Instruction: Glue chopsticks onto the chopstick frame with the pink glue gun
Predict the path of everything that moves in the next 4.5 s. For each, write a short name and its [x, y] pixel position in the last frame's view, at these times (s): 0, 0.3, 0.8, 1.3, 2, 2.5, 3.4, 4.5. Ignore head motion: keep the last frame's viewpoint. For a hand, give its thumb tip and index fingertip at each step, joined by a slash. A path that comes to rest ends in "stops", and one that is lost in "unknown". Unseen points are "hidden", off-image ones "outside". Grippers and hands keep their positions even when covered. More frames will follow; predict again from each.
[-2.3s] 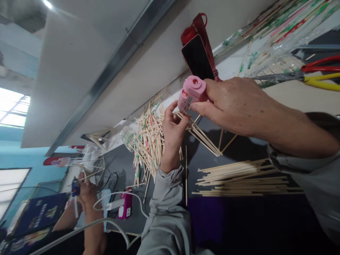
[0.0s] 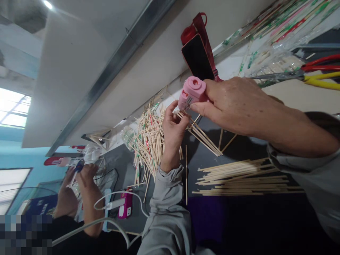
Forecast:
pink glue gun: [193, 93] [192, 92] [193, 93] [193, 92] [193, 92] [194, 92] [194, 92] [222, 42]
right hand: [192, 98]/[199, 100] [195, 101]/[199, 101] [195, 102]/[199, 101] [194, 102]/[198, 101] [195, 101]/[197, 102] [195, 101]/[198, 101] [196, 102]/[200, 102] [226, 34]/[209, 70]

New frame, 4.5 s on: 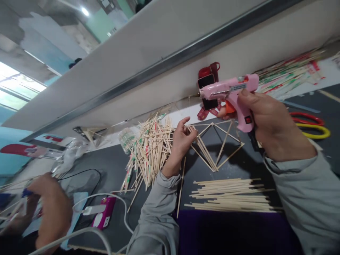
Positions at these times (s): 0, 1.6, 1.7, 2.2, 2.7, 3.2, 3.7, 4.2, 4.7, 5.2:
pink glue gun: [235, 94] [303, 142] stops
left hand: [197, 131]/[190, 118] [199, 131]/[192, 117] [199, 131]/[192, 118] [200, 131]/[193, 118] [191, 129]/[188, 123] stops
right hand: [237, 90]/[223, 104] [229, 153]/[227, 155] [211, 146]/[208, 147] [201, 136]/[201, 138] [202, 136]/[200, 137] [200, 134]/[197, 136] [196, 134]/[192, 133] stops

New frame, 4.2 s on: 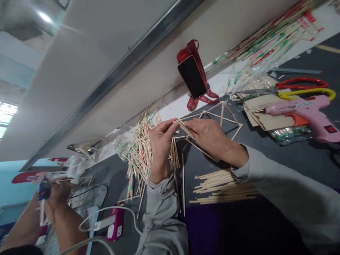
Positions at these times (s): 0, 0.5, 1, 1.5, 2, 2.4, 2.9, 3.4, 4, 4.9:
left hand: [179, 123]/[177, 120] [179, 123]/[177, 120] [180, 123]/[177, 120] [180, 123]/[177, 120] [180, 123]/[178, 120] [180, 123]/[177, 119] [180, 122]/[178, 119] [181, 123]/[177, 118] [180, 118]/[179, 118] [182, 113]/[184, 115]
right hand: [187, 129]/[183, 129] [186, 130]/[182, 129] [185, 129]/[182, 129] [185, 129]/[182, 129] [186, 129]/[184, 129] [185, 128]/[184, 130] [186, 126]/[184, 129] [187, 128]/[186, 129] [190, 114]/[189, 117] [190, 115]/[190, 114]

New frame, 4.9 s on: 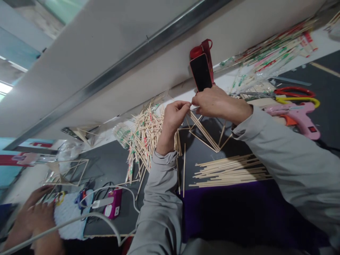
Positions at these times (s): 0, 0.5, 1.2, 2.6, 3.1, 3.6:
wooden chopstick: hidden hidden hidden [220, 140] [222, 154] [232, 167]
left hand: [191, 104]/[192, 106] [193, 107]/[192, 111] [189, 104]/[188, 104] [211, 132]/[210, 128] [228, 142]/[227, 144] [244, 154]/[236, 157]
right hand: [199, 106]/[197, 106] [197, 102]/[197, 104] [248, 62]/[254, 60] [236, 167]/[239, 174] [235, 157]/[236, 161] [235, 134]/[229, 135]

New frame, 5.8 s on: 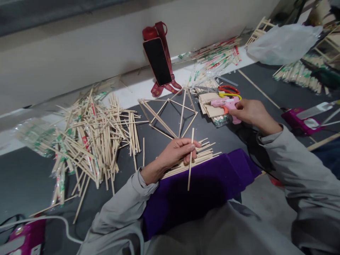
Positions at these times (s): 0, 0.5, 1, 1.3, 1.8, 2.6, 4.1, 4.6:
pink glue gun: [228, 105] [239, 90] [235, 110] [228, 121] [228, 123] [227, 124] [213, 115] [229, 116]
wooden chopstick: [191, 159] [191, 158] [191, 155] [190, 153] [190, 153] [190, 153] [191, 150] [189, 149]
left hand: [198, 146]/[200, 148] [198, 144]/[199, 147] [196, 142]/[200, 145] [194, 141]/[199, 144] [194, 140]/[200, 143] [194, 141]/[199, 143] [194, 140]/[197, 141] [190, 138]/[195, 139]
right hand: [229, 112]/[236, 114] [234, 103]/[238, 101] [233, 125]/[231, 121] [226, 133]/[227, 135] [225, 135]/[223, 136] [225, 137]/[225, 137] [217, 140]/[208, 127] [225, 128]/[218, 128]

